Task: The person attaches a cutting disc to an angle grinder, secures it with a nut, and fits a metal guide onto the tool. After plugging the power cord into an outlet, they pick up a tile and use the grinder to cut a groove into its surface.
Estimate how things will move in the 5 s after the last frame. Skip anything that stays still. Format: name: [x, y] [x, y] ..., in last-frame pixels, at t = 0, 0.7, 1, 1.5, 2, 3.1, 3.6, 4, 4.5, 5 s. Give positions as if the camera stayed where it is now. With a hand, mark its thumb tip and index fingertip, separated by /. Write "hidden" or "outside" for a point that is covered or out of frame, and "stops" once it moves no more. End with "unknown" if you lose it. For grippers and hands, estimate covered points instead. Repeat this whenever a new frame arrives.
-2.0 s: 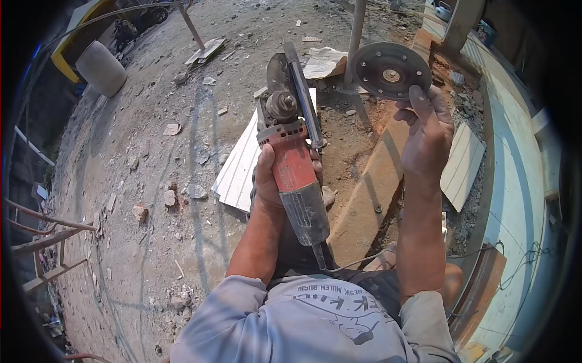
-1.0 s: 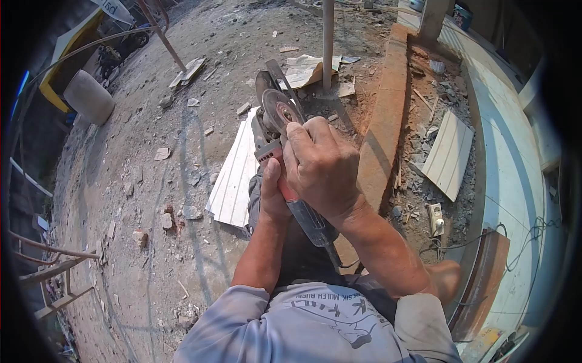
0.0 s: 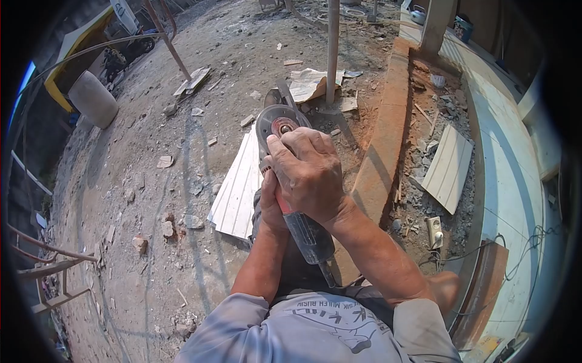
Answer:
red and black angle grinder: [287, 205] [294, 203] [295, 201] [298, 199] [297, 198] [282, 195] [264, 192] [277, 190] [291, 191] [289, 191]
round metal cutting disc: [282, 129] [282, 132] [287, 133] [292, 133] [291, 132] [273, 131] [254, 130] [264, 128] [284, 129] [279, 130]
small metal lock nut: [367, 224] [367, 224] [367, 224] [367, 224] [367, 224] [367, 224] [368, 223] [372, 218] [293, 117] [280, 126]
left hand: [266, 172]/[286, 148] [257, 172]/[287, 148] [263, 172]/[300, 156] [268, 171]/[305, 162] [267, 168]/[298, 155] [245, 171]/[289, 158] [232, 170]/[271, 151] [237, 166]/[282, 149] [254, 163]/[299, 151] [257, 163]/[300, 154]
right hand: [275, 163]/[273, 139] [266, 164]/[299, 110] [271, 165]/[310, 107] [275, 171]/[305, 115] [273, 162]/[315, 112] [364, 128]/[373, 126] [366, 225]/[374, 216] [371, 217]/[377, 214] [299, 124]/[307, 116] [286, 132]/[287, 125]

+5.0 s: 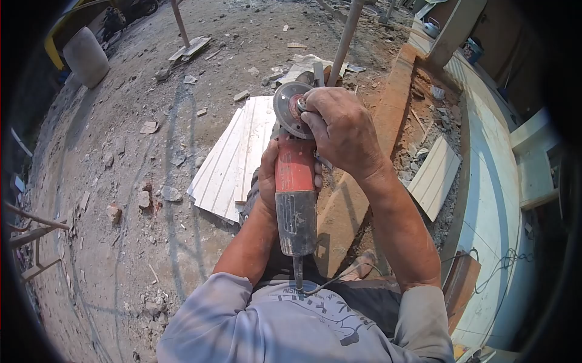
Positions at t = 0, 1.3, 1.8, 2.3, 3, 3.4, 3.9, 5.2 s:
right hand: [308, 112]/[310, 105] [304, 111]/[310, 101] [310, 114]/[311, 103] [318, 113]/[313, 95] [310, 114]/[312, 99] [305, 113]/[315, 98] [304, 111]/[320, 102] [321, 113]/[327, 108]

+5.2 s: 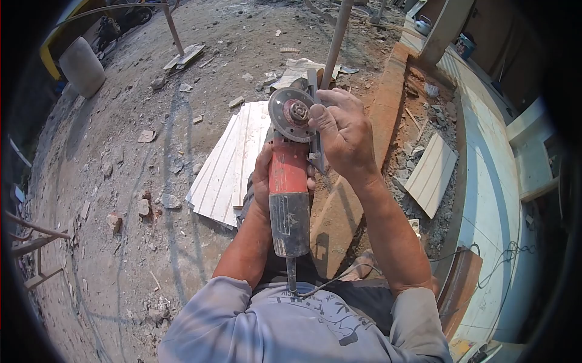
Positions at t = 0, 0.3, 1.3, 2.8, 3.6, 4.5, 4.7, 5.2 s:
right hand: [308, 115]/[315, 110] [306, 113]/[314, 112] [311, 114]/[318, 104] [301, 118]/[298, 99] [310, 117]/[310, 103] [314, 119]/[312, 101] [302, 117]/[305, 101] [307, 119]/[305, 98]

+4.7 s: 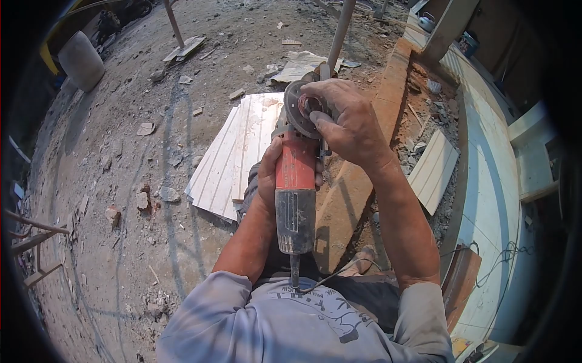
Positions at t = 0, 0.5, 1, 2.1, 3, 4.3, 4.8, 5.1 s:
round metal cutting disc: [306, 108] [306, 108] [307, 108] [308, 108] [308, 108] [324, 95] [298, 104] [298, 104]
right hand: [306, 110]/[309, 93] [311, 111]/[310, 90] [313, 115]/[307, 93] [316, 113]/[317, 92] [304, 125]/[321, 119] [356, 106]/[355, 113] [326, 108]/[329, 120] [307, 125]/[325, 113]

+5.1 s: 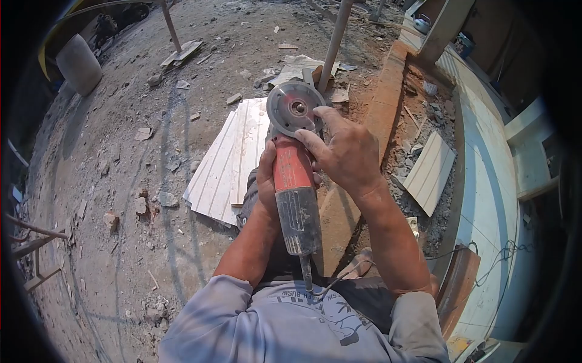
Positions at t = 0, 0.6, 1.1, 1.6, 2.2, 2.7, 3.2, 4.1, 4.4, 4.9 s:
round metal cutting disc: [296, 109] [304, 85] [311, 98] [297, 96] [303, 106] [306, 109] [307, 110] [302, 112] stops
left hand: [263, 141]/[303, 135] [262, 140]/[304, 139] [267, 141]/[305, 136] [274, 148]/[301, 140] [264, 144]/[297, 133] stops
right hand: [305, 129]/[322, 117] [319, 111]/[330, 117] [321, 120]/[329, 131] [309, 127]/[315, 134] [310, 136]/[313, 119] [303, 144]/[309, 122] [306, 143]/[308, 123] [372, 140]/[372, 142] [373, 152]/[367, 143] [332, 117]/[327, 128]

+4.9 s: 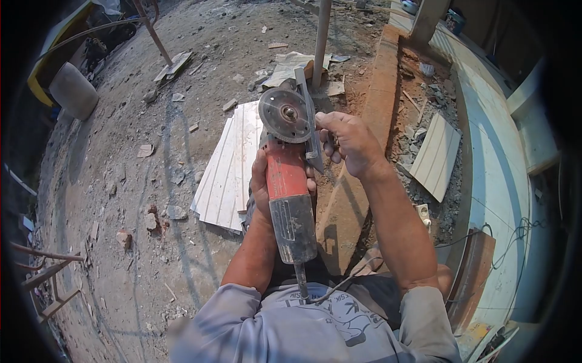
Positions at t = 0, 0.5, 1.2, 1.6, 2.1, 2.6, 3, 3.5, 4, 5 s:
small metal lock nut: hidden hidden [342, 125] [333, 113] [284, 111] [282, 109] [285, 111] stops
right hand: [320, 115]/[317, 127] [311, 107]/[316, 118] [349, 125]/[339, 109] [333, 112]/[328, 96] [292, 111]/[286, 102] [289, 108]/[284, 103] [293, 113]/[292, 109] [288, 113]/[299, 110] [289, 119]/[296, 105] [293, 109]/[300, 89]

